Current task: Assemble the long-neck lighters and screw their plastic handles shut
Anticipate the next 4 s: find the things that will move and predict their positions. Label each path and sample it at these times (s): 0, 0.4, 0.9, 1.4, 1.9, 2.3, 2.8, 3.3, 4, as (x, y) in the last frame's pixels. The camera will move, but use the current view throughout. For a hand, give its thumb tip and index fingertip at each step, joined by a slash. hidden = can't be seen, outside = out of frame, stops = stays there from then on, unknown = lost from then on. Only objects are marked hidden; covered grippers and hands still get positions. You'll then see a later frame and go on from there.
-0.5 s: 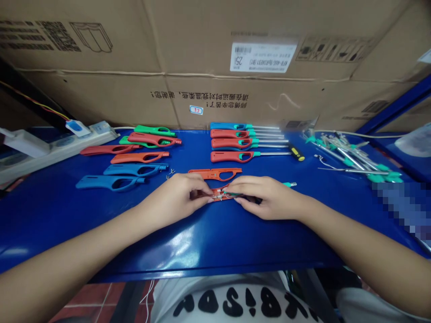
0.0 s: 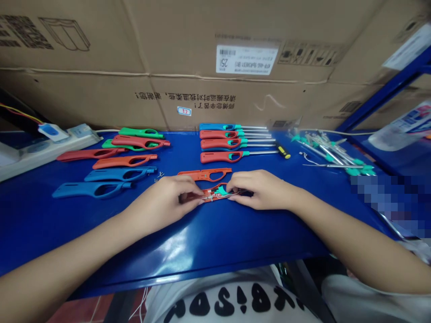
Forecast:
orange plastic handle cover half: (205, 175) (205, 175) (205, 175) (205, 175) (205, 175) (205, 175) (205, 175) (213, 174) (215, 181)
left hand: (204, 199)/(207, 197) (208, 207)/(224, 197) (202, 203)/(224, 197) (203, 202)/(227, 197) (202, 203)/(225, 197) (199, 203)/(227, 197) (199, 204)/(225, 196) (205, 203)/(224, 195) (202, 191)/(211, 180)
right hand: (233, 198)/(230, 197) (235, 195)/(230, 195) (235, 195)/(230, 197) (234, 195)/(229, 198) (231, 193)/(230, 198) (232, 193)/(229, 198) (232, 193)/(229, 198) (238, 177)/(231, 179) (231, 177)/(233, 174)

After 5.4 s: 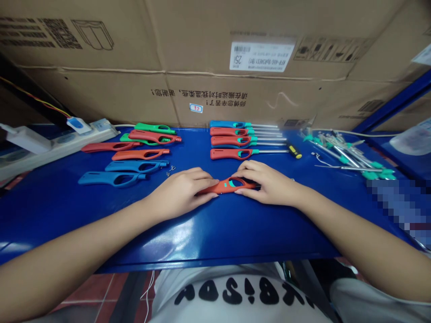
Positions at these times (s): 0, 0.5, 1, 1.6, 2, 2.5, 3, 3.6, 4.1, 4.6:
orange long-neck lighter with teal trigger: (227, 188) (226, 186) (228, 181) (227, 176) (229, 179) (226, 188) (225, 179) stops
orange plastic handle cover half: (225, 186) (225, 183) (227, 178) (227, 173) (227, 177) (224, 186) (222, 177) stops
left hand: (216, 194)/(221, 187) (216, 191)/(219, 180) (218, 188)/(219, 179) (210, 180)/(214, 173) (217, 189)/(219, 169) (220, 199)/(218, 186) (216, 189)/(216, 179) (213, 184)/(215, 179) (214, 185)/(218, 178) (216, 184)/(218, 181)
right hand: (237, 192)/(230, 181) (236, 191)/(233, 181) (239, 183)/(242, 181) (245, 179)/(245, 174) (245, 171)/(247, 177) (238, 188)/(232, 186) (249, 175)/(246, 175) (252, 179)/(249, 165) (248, 178)/(248, 175) (246, 179)/(241, 175)

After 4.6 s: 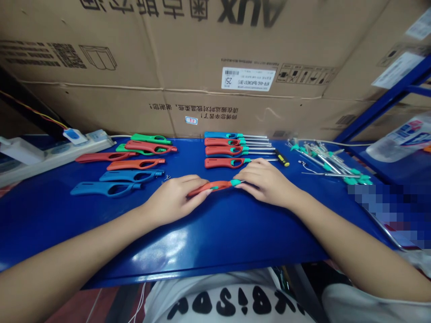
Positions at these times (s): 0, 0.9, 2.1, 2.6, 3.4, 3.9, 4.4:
orange long-neck lighter with teal trigger: (217, 187) (218, 191) (224, 188) (223, 193) (228, 205) stops
orange plastic handle cover half: (214, 185) (215, 190) (221, 188) (220, 193) (224, 205) (226, 205) (228, 205)
black and yellow screwdriver: (281, 159) (281, 159) (281, 159) (280, 157) (254, 140) (169, 169) (197, 153)
left hand: (210, 193)/(212, 189) (209, 198)/(212, 193) (206, 197)/(212, 186) (204, 201)/(212, 194) (208, 218)/(220, 205) (216, 217)/(227, 202) (216, 219)/(227, 204)
right hand: (238, 187)/(234, 183) (236, 190)/(233, 188) (248, 189)/(253, 184) (280, 160)/(285, 148) (260, 140)/(256, 135) (179, 172)/(172, 165) (213, 142)/(210, 144)

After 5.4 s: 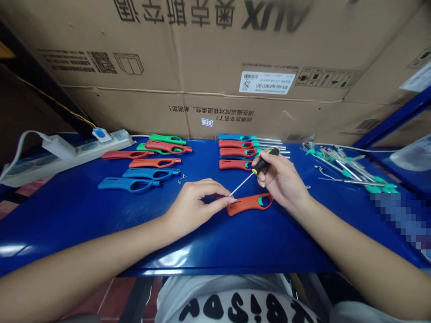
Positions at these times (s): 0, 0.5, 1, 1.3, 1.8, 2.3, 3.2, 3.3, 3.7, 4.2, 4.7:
black and yellow screwdriver: (257, 169) (258, 170) (259, 178) (255, 177) (257, 174) (257, 177) (249, 182) (251, 184) (257, 182) (250, 177) (255, 181)
small silver screw: (230, 196) (229, 206) (234, 211) (237, 213) (236, 203) (235, 203) hidden hidden hidden hidden hidden
left hand: (234, 199)/(234, 201) (235, 209)/(232, 211) (238, 216)/(235, 219) (241, 219)/(237, 222) (237, 219)/(243, 194) (234, 218)/(245, 198) (234, 217)/(241, 208) (234, 217)/(240, 210) (235, 217)/(242, 206) stops
right hand: (259, 152)/(260, 158) (257, 159)/(259, 158) (253, 177)/(258, 150) (249, 185)/(255, 146) (250, 180)/(260, 146) (248, 187)/(261, 152) (242, 194)/(243, 158) (237, 198)/(241, 164) (242, 191)/(243, 161) (259, 175)/(245, 147) (248, 185)/(245, 163)

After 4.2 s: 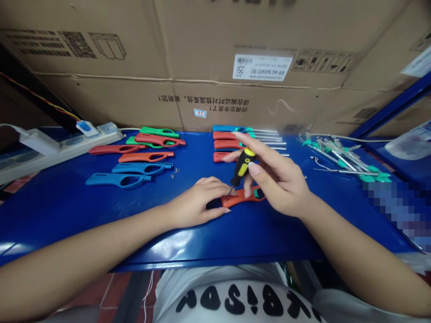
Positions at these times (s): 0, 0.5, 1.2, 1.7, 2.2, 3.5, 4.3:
black and yellow screwdriver: (240, 170) (245, 174) (246, 174) (245, 175) (246, 169) (241, 179) (234, 178)
right hand: (251, 168)/(235, 137) (240, 178)/(236, 155) (238, 179)/(234, 157) (249, 176)/(231, 154) (253, 164)/(232, 140) (237, 185)/(228, 166) (233, 179)/(218, 163)

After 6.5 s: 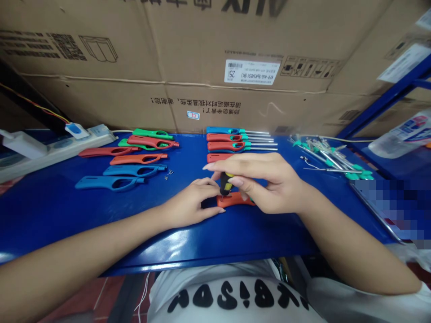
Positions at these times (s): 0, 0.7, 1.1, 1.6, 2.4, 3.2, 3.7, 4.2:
black and yellow screwdriver: (226, 185) (226, 181) (225, 180) (225, 180) (225, 185) (227, 182) (229, 174) (232, 174)
right hand: (233, 179)/(208, 174) (222, 184)/(212, 170) (236, 175)/(215, 172) (228, 179)/(213, 167) (235, 179)/(210, 177) (229, 183)/(214, 175) (236, 166)/(218, 161) (227, 172)/(230, 168)

